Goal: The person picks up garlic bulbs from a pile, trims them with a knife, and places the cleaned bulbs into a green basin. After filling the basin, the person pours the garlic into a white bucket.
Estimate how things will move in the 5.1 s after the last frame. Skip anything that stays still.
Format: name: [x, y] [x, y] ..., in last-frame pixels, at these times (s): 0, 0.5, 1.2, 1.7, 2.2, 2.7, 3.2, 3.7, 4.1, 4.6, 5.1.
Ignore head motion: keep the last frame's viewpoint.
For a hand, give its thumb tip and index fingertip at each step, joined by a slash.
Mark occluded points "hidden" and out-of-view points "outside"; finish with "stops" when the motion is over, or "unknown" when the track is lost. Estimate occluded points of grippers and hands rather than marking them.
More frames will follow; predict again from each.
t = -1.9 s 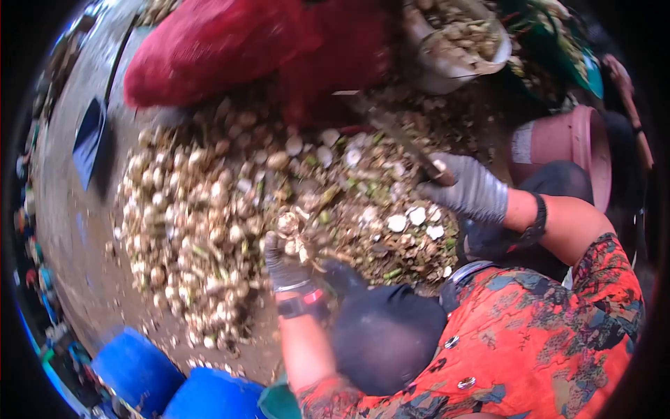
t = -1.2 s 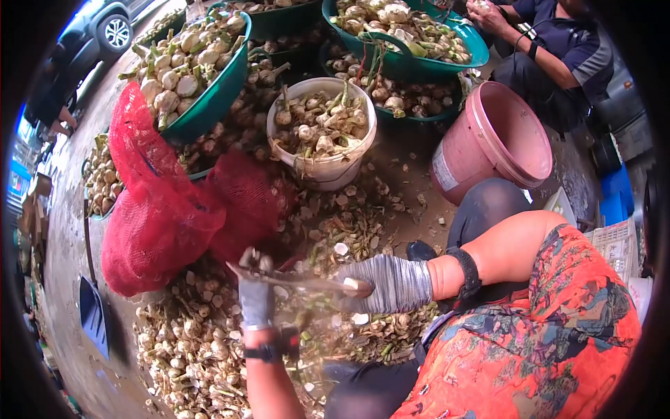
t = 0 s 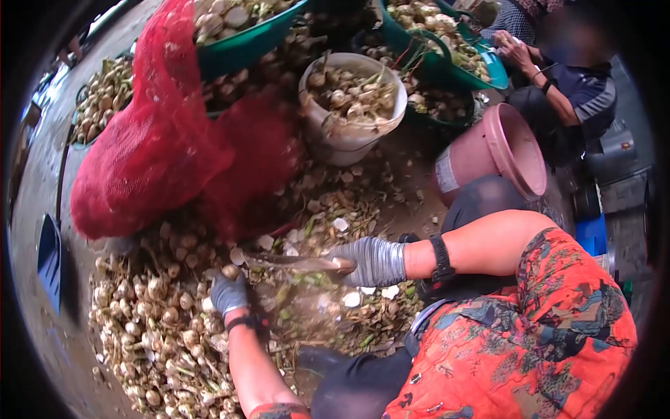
cleaver knife with wooden handle: [298, 263] [274, 339] [293, 386] [256, 376] [292, 371] [274, 343] [273, 377] [233, 362] [273, 403] [275, 361] [274, 341]
garlic bulb: [230, 272] [250, 327] [272, 376] [271, 390] outside hidden hidden hidden hidden hidden hidden
garlic bulb: hidden hidden hidden hidden [254, 395] [248, 386] [252, 400] [258, 416] [259, 389] outside hidden
left hand: [242, 276]/[217, 273] [275, 339]/[264, 326] [293, 380]/[274, 376] [272, 399]/[234, 383] outside [268, 386]/[257, 376] [282, 371]/[272, 363] [282, 415]/[247, 388] [283, 376]/[260, 378] [294, 402]/[272, 397] outside
right hand: [339, 280]/[334, 266] [316, 327]/[308, 316] [307, 357]/[298, 354] [279, 403]/[267, 381] [321, 361]/[324, 348] [305, 344]/[305, 330] [303, 367]/[292, 357] [267, 391]/[283, 383] [298, 388]/[293, 378] [306, 350]/[297, 344] [304, 339]/[298, 325]

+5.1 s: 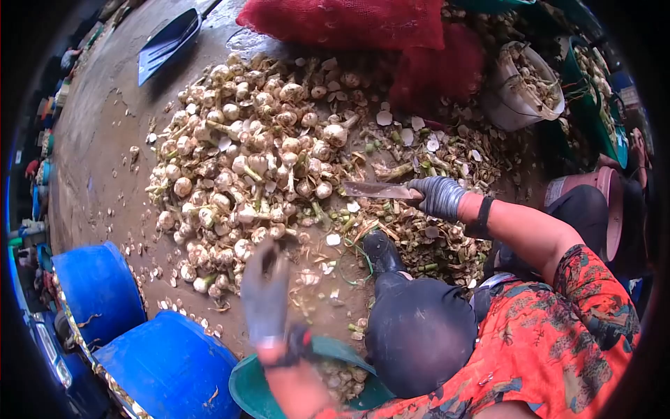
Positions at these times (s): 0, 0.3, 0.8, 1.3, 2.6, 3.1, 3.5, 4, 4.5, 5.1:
cleaver knife with wooden handle: [381, 191] [396, 172] [397, 122] hidden [381, 139] [357, 195] [367, 239] [386, 168] [385, 190] [324, 226]
garlic bulb: [335, 135] [335, 135] [335, 135] [337, 129] [380, 210] [356, 187] [365, 207] [293, 352] hidden hidden
left hand: [284, 262]/[269, 245] [295, 171]/[279, 159] [382, 182]/[372, 173] [337, 122]/[321, 103] [410, 224]/[360, 172] [387, 216]/[367, 181] [377, 222]/[364, 197] [309, 363]/[287, 340] [245, 233]/[235, 213] [323, 226]/[312, 212]
right hand: [411, 204]/[412, 191] [422, 187]/[426, 178] [402, 163]/[409, 160] [546, 65]/[551, 63] [396, 184]/[405, 181] [405, 202]/[399, 190] [416, 217]/[410, 210] [424, 178]/[421, 170] [416, 200]/[414, 193] [376, 218]/[366, 209]

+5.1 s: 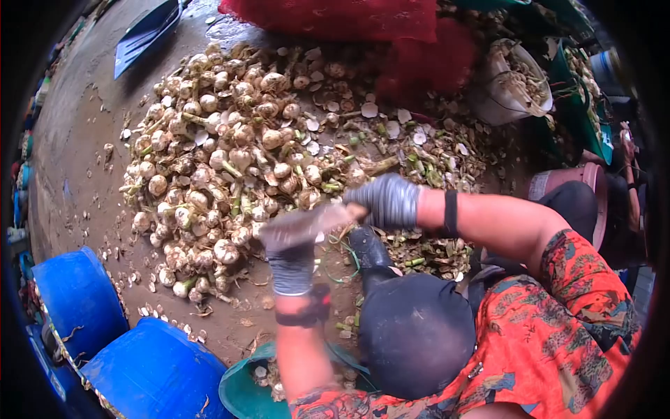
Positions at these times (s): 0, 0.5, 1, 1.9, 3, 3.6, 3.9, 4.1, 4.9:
cleaver knife with wooden handle: [311, 224] [339, 139] [333, 244] [383, 170] [312, 249] [345, 142] [329, 173] [345, 171] [353, 212]
garlic bulb: hidden [328, 220] [327, 219] [293, 341] hidden hidden hidden hidden hidden
garlic bulb: hidden hidden hidden hidden hidden [338, 227] [334, 220] [326, 226] [323, 287]
left hand: [310, 223]/[298, 209] [347, 244]/[307, 207] [344, 239]/[339, 219] [314, 345]/[286, 330] [326, 239]/[319, 224] [369, 252]/[329, 208] [352, 240]/[330, 201] [349, 241]/[330, 208] [350, 287]/[328, 273]
right hand: [367, 214]/[355, 205] [349, 203]/[357, 208] [386, 230]/[382, 217] [419, 185]/[415, 173] [369, 240]/[360, 225] [352, 201]/[366, 210] [354, 213]/[361, 217] [380, 194]/[376, 186] [397, 217]/[393, 211]

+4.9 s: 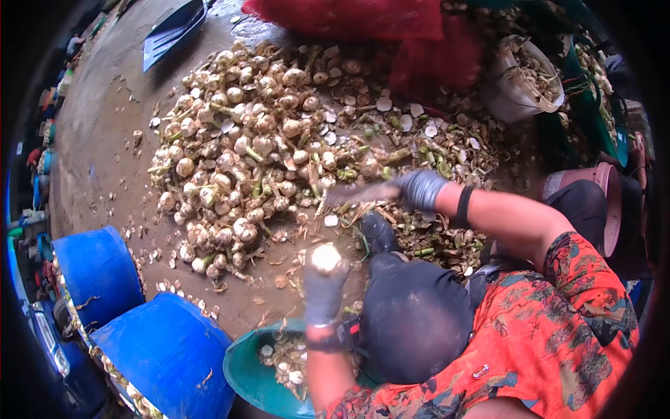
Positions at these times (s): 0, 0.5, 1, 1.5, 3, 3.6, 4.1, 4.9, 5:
cleaver knife with wooden handle: [361, 195] [377, 151] [386, 155] [392, 151] [386, 152] [383, 164] [353, 205] [383, 160] [348, 147]
garlic bulb: hidden hidden hidden [344, 186] [344, 239] hidden hidden hidden hidden
garlic bulb: hidden hidden hidden hidden hidden hidden [345, 189] [347, 205] [365, 201]
left hand: [350, 259]/[332, 245] [284, 329]/[279, 318] [336, 160]/[335, 151] [353, 196]/[348, 185] [369, 257]/[347, 228] [335, 202]/[313, 184] [353, 204]/[340, 185] [373, 209]/[346, 190] [389, 211]/[350, 176]
right hand: [403, 201]/[400, 196] [406, 170]/[407, 161] [414, 176]/[419, 168] [413, 179]/[418, 171] [418, 164]/[413, 154] [413, 177]/[415, 170] [398, 200]/[394, 192] [404, 185]/[404, 175] [372, 191]/[376, 191]

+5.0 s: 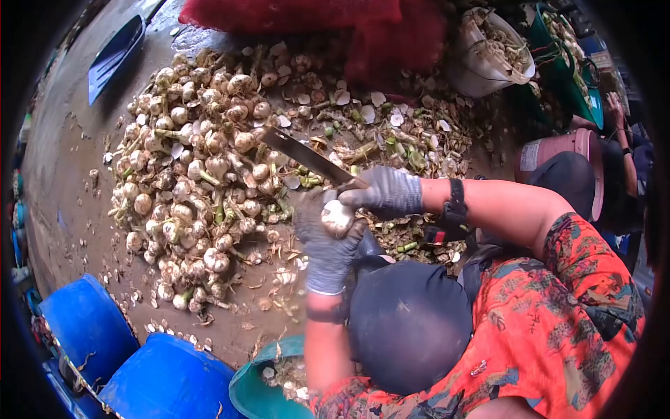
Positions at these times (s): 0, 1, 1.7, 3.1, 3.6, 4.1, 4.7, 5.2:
cleaver knife with wooden handle: [309, 158] [358, 146] [330, 182] [322, 172] [340, 243] [346, 166] [332, 190] [307, 271]
garlic bulb: hidden hidden hidden [318, 205] [331, 212] hidden hidden hidden
large garlic bulb: [216, 259] [216, 259] [216, 259] [216, 259] [216, 259] [216, 259] [219, 256] [298, 238]
left hand: [366, 222]/[315, 192] [301, 325]/[292, 307] [352, 195]/[357, 180] [330, 211]/[311, 186] [351, 233]/[341, 219] [271, 387]/[268, 376] [239, 258]/[204, 252] [310, 248]/[274, 228]
right hand: [344, 206]/[348, 202] [391, 169]/[394, 163] [380, 187]/[374, 179] [352, 191]/[358, 191] [384, 209]/[377, 200] [380, 178]/[380, 169] [371, 195]/[366, 184] [364, 241]/[352, 234]

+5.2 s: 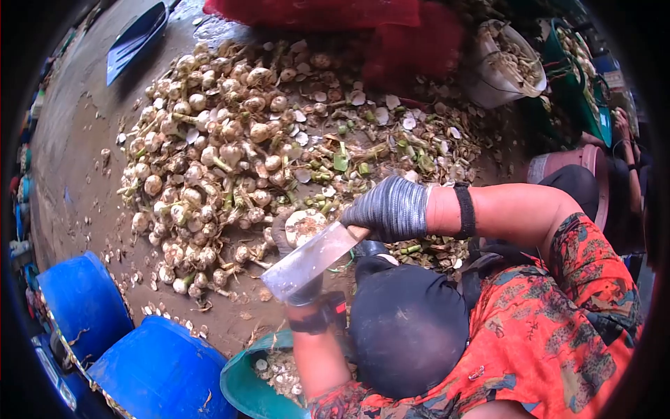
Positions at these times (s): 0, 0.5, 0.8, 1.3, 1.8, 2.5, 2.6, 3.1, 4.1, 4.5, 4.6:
cleaver knife with wooden handle: [312, 259] [329, 263] [336, 265] [315, 163] [325, 231] [337, 191] [353, 182] [338, 203] [340, 254] [315, 178] [313, 173]
large garlic bulb: [306, 226] [323, 228] [326, 232] [336, 213] [324, 205] hidden hidden hidden hidden hidden hidden
garlic bulb: hidden hidden hidden hidden hidden [294, 235] [294, 235] [303, 235] [327, 235] [346, 221] [338, 218]
left hand: [316, 237]/[283, 215] [347, 249]/[303, 221] [352, 246]/[322, 220] [357, 225]/[295, 199] [337, 237]/[335, 220] [253, 262]/[226, 264] [256, 251]/[231, 256] [309, 243]/[293, 218] [351, 248]/[329, 232] [371, 231]/[328, 202] [350, 232]/[314, 202]
right hand: [370, 233]/[359, 226] [379, 231]/[371, 223] [375, 223]/[368, 215] [344, 222]/[346, 210] [383, 224]/[375, 212] [378, 199]/[379, 191] [388, 193]/[386, 184] [381, 204]/[378, 195] [386, 231]/[373, 223] [353, 221]/[357, 214] [344, 226]/[342, 210]

